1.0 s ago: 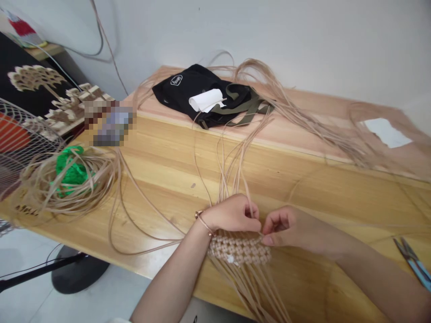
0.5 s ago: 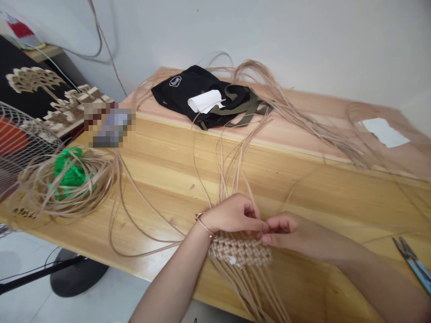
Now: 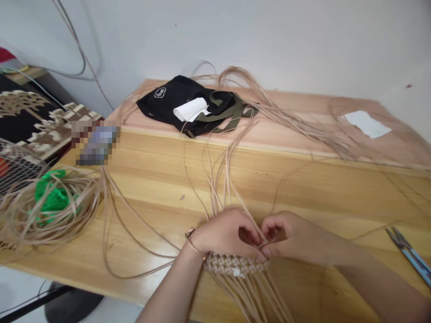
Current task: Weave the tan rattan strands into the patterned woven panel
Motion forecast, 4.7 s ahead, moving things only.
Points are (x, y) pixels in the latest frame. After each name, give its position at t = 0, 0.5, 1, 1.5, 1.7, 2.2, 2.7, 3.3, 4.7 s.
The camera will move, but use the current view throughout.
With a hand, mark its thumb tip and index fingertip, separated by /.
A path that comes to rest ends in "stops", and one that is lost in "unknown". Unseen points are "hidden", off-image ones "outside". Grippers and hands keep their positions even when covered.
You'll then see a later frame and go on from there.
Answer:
woven rattan panel: (236, 264) (249, 260) (250, 260) (240, 259) (238, 260) (234, 261) (233, 259) (237, 257) (238, 257)
long tan rattan strand: (248, 215) (250, 216) (252, 215) (253, 221) (253, 221) (251, 222) (252, 222) (249, 218) (274, 243)
left hand: (267, 264)/(263, 252) (263, 245)/(263, 246) (264, 244)/(264, 245) (264, 238)/(262, 241) (262, 240)/(262, 240) (259, 242)/(261, 240) (257, 238)/(261, 236) (256, 236)/(259, 235) (266, 251)/(268, 233)
right hand: (262, 253)/(265, 248) (268, 239)/(257, 234) (270, 237)/(263, 240) (270, 244)/(263, 247) (268, 247)/(264, 248) (266, 246)/(267, 248) (265, 242)/(266, 250) (260, 230)/(270, 248) (279, 249)/(266, 238)

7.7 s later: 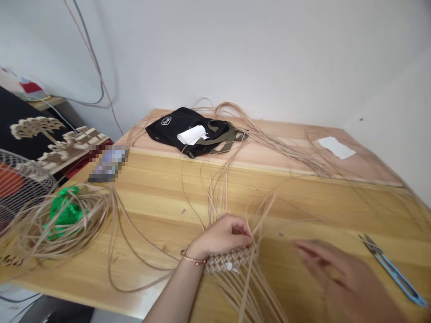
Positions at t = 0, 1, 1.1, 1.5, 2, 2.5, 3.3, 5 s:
woven rattan panel: (231, 260) (230, 259) (229, 258) (230, 256) (227, 257) (228, 257) (232, 255) (246, 221)
long tan rattan strand: (267, 214) (286, 181) (275, 190) (257, 215) (254, 206) (258, 209) (262, 207) hidden
left hand: (253, 242)/(253, 244) (251, 240)/(251, 243) (249, 240)/(250, 241) (249, 233)/(249, 236) (246, 232)/(246, 234) (246, 236)/(248, 218) (246, 242)/(250, 237) (253, 211)/(250, 213)
right hand: (305, 252)/(296, 243) (307, 202)/(309, 208) (264, 231)/(267, 241) (256, 235)/(256, 233) (249, 242)/(250, 248) (247, 240)/(252, 240) (256, 236)/(254, 229) unknown

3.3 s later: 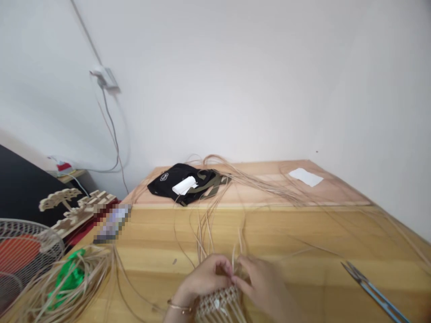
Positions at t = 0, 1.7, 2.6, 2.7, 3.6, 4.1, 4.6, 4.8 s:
woven rattan panel: (218, 301) (228, 261) (227, 272) (227, 271) (223, 273) (229, 277) (233, 278) (232, 279)
left hand: (230, 285)/(233, 279) (231, 249)/(233, 253) (234, 258)/(234, 257) (234, 257)/(234, 256) (235, 255)/(233, 255) (233, 269)/(237, 253) (234, 263)/(242, 259) (233, 261)/(240, 259)

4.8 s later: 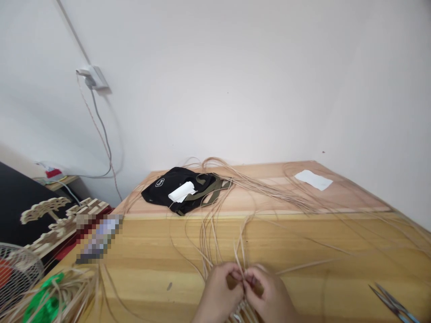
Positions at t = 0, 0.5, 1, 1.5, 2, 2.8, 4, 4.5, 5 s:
woven rattan panel: (239, 311) (241, 312) (239, 310) (237, 311) (236, 316) (235, 320) (234, 316) (231, 312) (227, 313)
long tan rattan strand: (243, 256) (245, 258) (248, 258) (244, 257) (242, 258) (245, 267) hidden hidden hidden
left hand: (240, 287)/(248, 283) (241, 289)/(249, 278) (247, 283)/(248, 275) (243, 284)/(245, 281) (244, 292)/(246, 285) (249, 290)/(250, 295) (246, 286)/(248, 288) (243, 283)/(244, 285) (240, 282)/(242, 286)
right hand: (249, 284)/(244, 286) (252, 289)/(246, 280) (248, 278)/(251, 266) (248, 273)/(250, 268) (247, 277)/(243, 281) (254, 282)/(255, 293) unknown

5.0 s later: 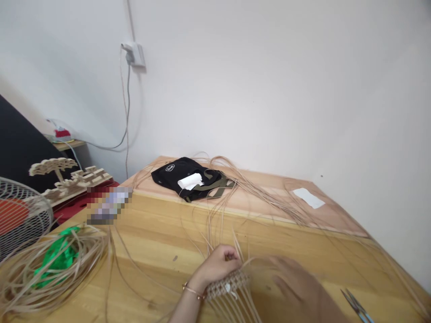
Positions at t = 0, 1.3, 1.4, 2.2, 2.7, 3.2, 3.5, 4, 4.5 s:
long tan rattan strand: hidden (243, 273) (242, 274) (239, 286) (237, 288) (252, 241) (257, 244) (244, 261) (238, 290)
left hand: (240, 265)/(241, 268) (244, 269)/(242, 268) (246, 272)/(243, 269) (242, 276)/(240, 274) (237, 275)/(240, 278) (240, 272)/(241, 271) (241, 273)/(242, 272) (240, 273)/(243, 275) (244, 270)/(244, 273)

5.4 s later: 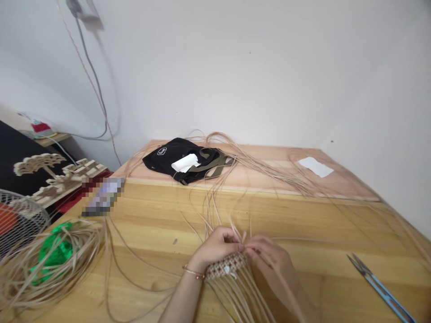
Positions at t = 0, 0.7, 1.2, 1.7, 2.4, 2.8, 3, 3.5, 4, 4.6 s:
long tan rattan strand: (279, 278) (289, 268) (283, 282) (283, 282) (282, 288) (292, 274) (292, 261) (295, 258) (296, 260) (292, 267)
left hand: (244, 249)/(244, 250) (246, 255)/(244, 251) (246, 258)/(244, 250) (245, 258)/(242, 248) (246, 256)/(244, 250) (247, 256)/(244, 249) (247, 256)/(244, 248) (247, 255)/(240, 240) (247, 252)/(243, 245) (246, 249)/(242, 247)
right hand: (248, 250)/(243, 253) (255, 248)/(245, 245) (245, 233)/(230, 234) (249, 239)/(246, 246) (249, 257)/(244, 258) (251, 249)/(252, 262) (248, 241)/(251, 256) (247, 239)/(251, 255) (247, 241)/(250, 255) (248, 254)/(247, 261)

